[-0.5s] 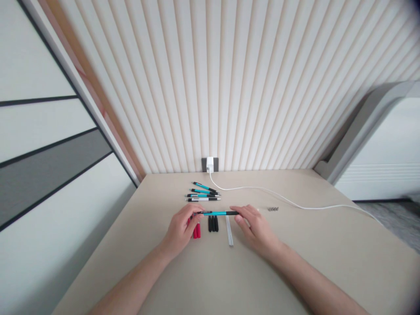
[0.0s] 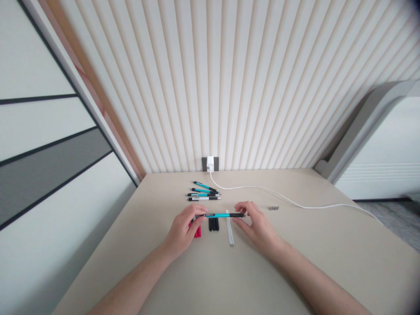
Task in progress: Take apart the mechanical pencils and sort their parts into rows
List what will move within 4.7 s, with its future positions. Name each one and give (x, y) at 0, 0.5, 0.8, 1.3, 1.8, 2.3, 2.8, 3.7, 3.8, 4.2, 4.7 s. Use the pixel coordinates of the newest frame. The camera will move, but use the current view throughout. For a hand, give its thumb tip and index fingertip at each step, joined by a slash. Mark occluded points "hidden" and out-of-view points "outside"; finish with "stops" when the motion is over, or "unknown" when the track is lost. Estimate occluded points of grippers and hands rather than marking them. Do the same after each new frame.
teal pen barrel with black clicker: (216, 215) (217, 217) (217, 217) (215, 213) (211, 208) (216, 214) (216, 222) (215, 218) (215, 217) (189, 204) (183, 231)
black pen grip section: (236, 214) (237, 216) (237, 217) (241, 214) (246, 213) (246, 221) (238, 232) (240, 228) (241, 228) (245, 224) (244, 224)
left hand: (203, 217)/(207, 217) (203, 219)/(208, 218) (204, 219)/(208, 219) (202, 216)/(206, 215) (199, 211)/(202, 210) (205, 216)/(206, 216) (207, 218)/(207, 216) (206, 213)/(207, 210) (206, 213)/(207, 210) (182, 197)/(184, 195) (185, 209)/(189, 212)
right hand: (237, 218)/(235, 212) (236, 219)/(234, 218) (236, 220)/(233, 219) (240, 218)/(234, 216) (242, 213)/(239, 216) (238, 218)/(229, 211) (227, 230)/(222, 235) (228, 227)/(225, 230) (229, 226)/(225, 229) (234, 220)/(230, 221) (235, 221)/(230, 222)

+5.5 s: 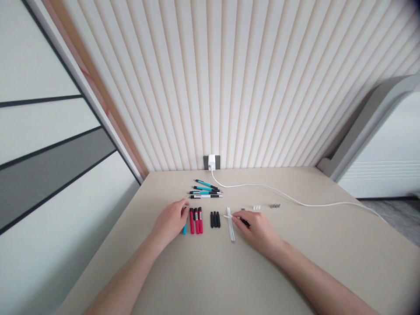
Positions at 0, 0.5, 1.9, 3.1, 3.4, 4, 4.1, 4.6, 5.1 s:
teal pen barrel with black clicker: (185, 227) (187, 224) (186, 211) stops
black pen grip section: (245, 222) (245, 223) (241, 227) hidden hidden hidden hidden (253, 217) (253, 231)
thin white pen refill: (232, 218) (231, 218) (227, 222) (227, 221) (226, 216) (223, 212) (223, 212) (234, 202) (238, 218)
small white plastic cap: hidden hidden hidden hidden (215, 213) (209, 208) (209, 208) (210, 210) (213, 214)
left hand: (187, 208)/(190, 207) (188, 208)/(191, 208) (219, 227)/(223, 220) (218, 226)/(220, 229) (212, 217)/(214, 222) (208, 213)/(210, 218) (207, 212)/(209, 217) (206, 212)/(209, 215) (209, 216)/(212, 219)
right hand: (235, 219)/(231, 221) (236, 219)/(231, 221) (231, 225)/(225, 224) (232, 225)/(225, 220) (236, 220)/(229, 218) (237, 218)/(232, 220) (237, 218)/(234, 222) (247, 213)/(248, 224) (249, 227)/(253, 240)

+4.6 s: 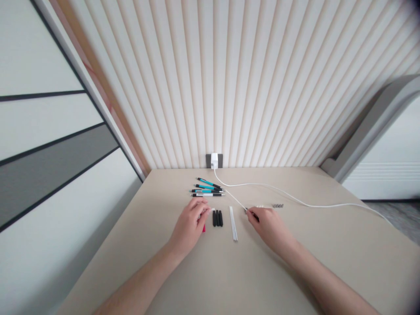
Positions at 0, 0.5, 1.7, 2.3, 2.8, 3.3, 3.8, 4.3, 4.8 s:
black pen grip section: (255, 216) (255, 230) hidden hidden hidden hidden (250, 222) (257, 215) (261, 221)
thin white pen refill: (236, 200) (241, 215) (235, 222) stops
small white plastic cap: (213, 208) (216, 213) (217, 215) stops
left hand: (208, 210)/(211, 213) (211, 214)/(214, 218) (214, 216)/(215, 219) stops
right hand: (250, 213)/(250, 224) (252, 226)/(255, 239) (244, 229)/(237, 228) (242, 228)/(238, 233) (248, 219)/(240, 212) (248, 218)/(241, 216) (244, 218)/(240, 218) (251, 213)/(251, 217) (254, 220)/(258, 224)

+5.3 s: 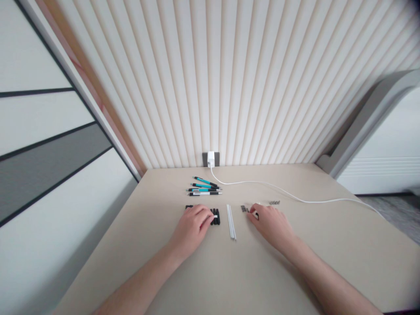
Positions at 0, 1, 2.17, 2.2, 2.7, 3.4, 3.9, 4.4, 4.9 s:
black pen grip section: (256, 215) (252, 215) (251, 215) (251, 215) (248, 216) (237, 230) (277, 215) (274, 213) (270, 209)
small white plastic cap: (215, 216) (215, 217) (216, 217) (216, 217) (216, 218) (222, 223) (265, 209) (263, 206) (262, 204)
left hand: (212, 218)/(214, 221) (212, 217)/(214, 222) (212, 217)/(214, 222) (213, 217)/(214, 222) (213, 218)/(214, 222) (221, 224)/(221, 225) (215, 221)/(217, 225) stops
right hand: (251, 213)/(253, 215) (248, 211)/(247, 211) (248, 212)/(246, 214) (248, 212)/(246, 214) (242, 212)/(238, 212) (226, 226)/(223, 226) (267, 209)/(264, 211) (267, 210)/(264, 210) (265, 206)/(263, 208)

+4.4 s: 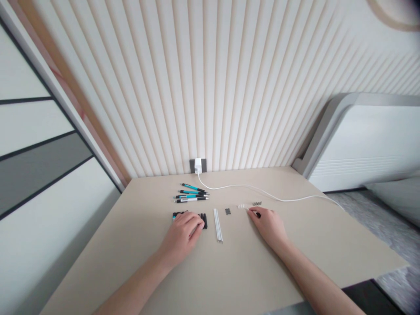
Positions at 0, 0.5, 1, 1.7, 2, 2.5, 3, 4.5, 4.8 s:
black pen grip section: (258, 214) (255, 211) (254, 210) (203, 216) stops
left hand: (201, 225)/(204, 229) (201, 225)/(203, 228) (199, 221)/(201, 225) (204, 227)/(204, 214) stops
right hand: (251, 212)/(249, 213) (249, 209)/(248, 211) (248, 207)/(245, 206) (203, 209)/(200, 207) (203, 215)/(198, 207) (209, 209)/(205, 207) (208, 209)/(206, 209) stops

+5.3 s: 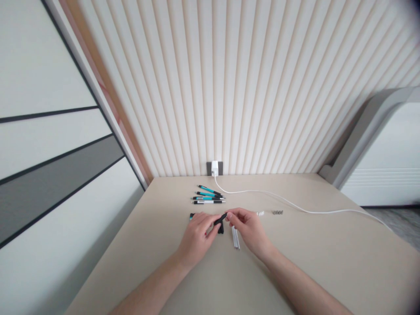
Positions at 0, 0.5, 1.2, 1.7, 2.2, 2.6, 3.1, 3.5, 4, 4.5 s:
black pen grip section: (220, 219) (220, 219) (229, 217) (225, 224) stops
left hand: (218, 224)/(223, 218) (218, 223)/(221, 219) (218, 229)/(222, 219) (220, 235)/(223, 226) (218, 237)/(221, 223) (218, 235)/(221, 224) (216, 235)/(218, 221) (195, 208)/(201, 204) (194, 204)/(197, 204) (199, 206)/(202, 205)
right hand: (228, 214)/(224, 217) (227, 215)/(224, 220) (230, 214)/(229, 208) (226, 221)/(223, 217) (231, 221)/(225, 221) (230, 225)/(223, 223) (235, 219)/(230, 220) (235, 220)/(229, 221) (233, 221)/(227, 223) (235, 216)/(228, 212)

